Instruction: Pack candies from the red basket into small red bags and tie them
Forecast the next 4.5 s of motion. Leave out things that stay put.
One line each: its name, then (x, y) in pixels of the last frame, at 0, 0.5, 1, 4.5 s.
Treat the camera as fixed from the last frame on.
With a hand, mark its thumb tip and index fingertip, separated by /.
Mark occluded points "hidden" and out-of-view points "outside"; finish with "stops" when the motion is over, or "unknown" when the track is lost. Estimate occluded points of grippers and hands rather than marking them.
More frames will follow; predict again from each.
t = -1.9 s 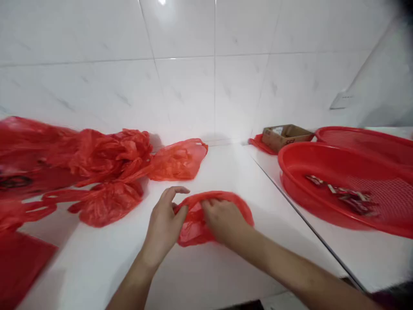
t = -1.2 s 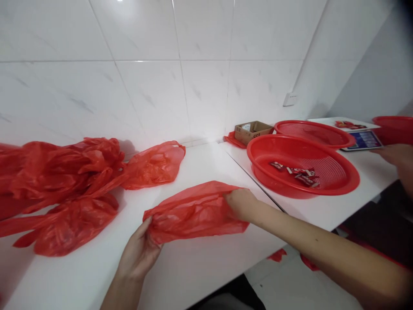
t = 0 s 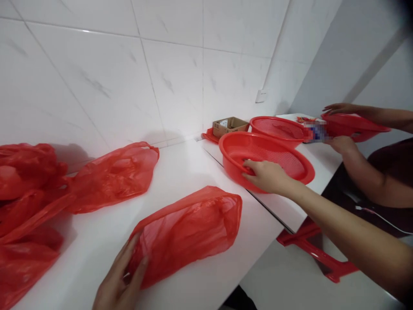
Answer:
small red plastic bag: (187, 234) (193, 247) (200, 263) (191, 256)
red plastic basket: (265, 162) (241, 168) (243, 172) (243, 172)
bunch of red wrapped candies: hidden (249, 179) (239, 163) (188, 243)
right hand: (244, 175)/(245, 171) (240, 177)/(238, 170) (236, 168)/(241, 168) (233, 167)/(235, 168)

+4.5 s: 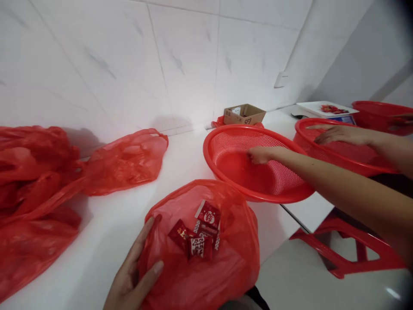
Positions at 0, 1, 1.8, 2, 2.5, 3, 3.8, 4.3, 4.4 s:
small red plastic bag: (201, 245) (203, 266) (117, 277) (114, 284) (110, 291) (100, 307) (134, 276) (161, 205) (165, 204)
bunch of red wrapped candies: (199, 232) (201, 252) hidden hidden hidden hidden hidden hidden hidden
left hand: (161, 252)/(152, 220) (145, 287)/(147, 293) (25, 193)/(52, 216) outside/(31, 218) unknown

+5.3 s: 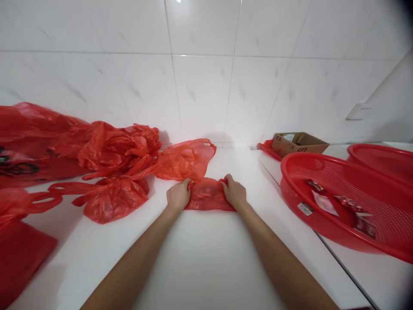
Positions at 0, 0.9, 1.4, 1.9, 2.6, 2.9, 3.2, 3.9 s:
small red plastic bag: (208, 195) (209, 198) (209, 202) (208, 203) (203, 200) (121, 231) (88, 244) (88, 244)
small red plastic bag: (185, 160) (185, 160) (185, 160) (185, 160) (185, 160) (185, 160) (185, 160) (201, 170)
left hand: (191, 183)/(190, 185) (198, 185)/(199, 180) (196, 186)/(197, 194) (180, 191)/(181, 186) (194, 192)/(191, 193) (116, 211)/(117, 210) unknown
right hand: (223, 182)/(225, 183) (219, 184)/(227, 187) (224, 183)/(230, 191) (236, 176)/(241, 187) (242, 172)/(241, 176) (235, 178)/(236, 180) (234, 180)/(235, 181) (235, 176)/(233, 178)

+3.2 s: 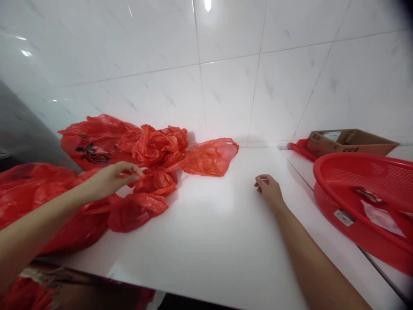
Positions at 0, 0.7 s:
small red plastic bag: (210, 158) (221, 165)

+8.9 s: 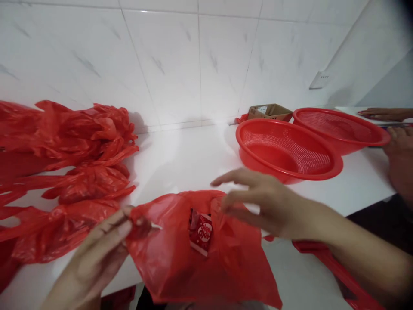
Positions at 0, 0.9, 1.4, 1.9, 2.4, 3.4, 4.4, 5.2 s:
small red plastic bag: (203, 248) (196, 177) (190, 195) (182, 217) (174, 196) (170, 199) (187, 184) (193, 178)
bunch of red wrapped candies: (201, 231) (209, 202) hidden hidden hidden hidden hidden hidden
left hand: (129, 219)/(133, 212) (46, 129)/(53, 132) (65, 129)/(76, 127) (205, 171)/(204, 170) (169, 126)/(177, 137) (181, 168)/(185, 166) (149, 176)/(161, 178) (183, 163)/(185, 166)
right hand: (237, 204)/(227, 207) (270, 89)/(279, 76) (252, 98)/(247, 97) (142, 113)/(159, 115) (189, 122)/(191, 126) (193, 141)/(183, 136) (220, 153)/(217, 162) (199, 160)/(200, 161)

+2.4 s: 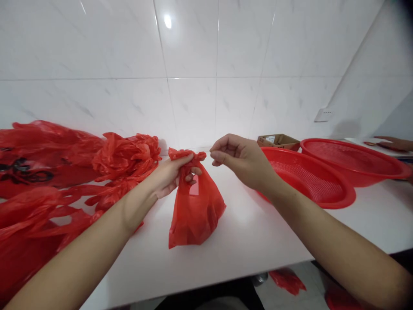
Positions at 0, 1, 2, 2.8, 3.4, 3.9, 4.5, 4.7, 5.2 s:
small red plastic bag: (196, 207) (193, 207) (202, 201) (206, 198) stops
left hand: (196, 153)/(201, 161) (202, 184)/(205, 183) (174, 191)/(181, 194) (198, 183)/(199, 186) (197, 186)/(199, 189) (198, 180)/(202, 182) (196, 177)/(198, 186) (195, 178)/(193, 188) (180, 173)/(181, 172)
right hand: (212, 152)/(213, 154) (212, 164)/(205, 161) (232, 176)/(229, 184) (212, 181)/(213, 183) (217, 180)/(215, 179) (223, 173)/(221, 169) (223, 169)/(219, 168) (226, 170)/(224, 168) (225, 173)/(224, 171)

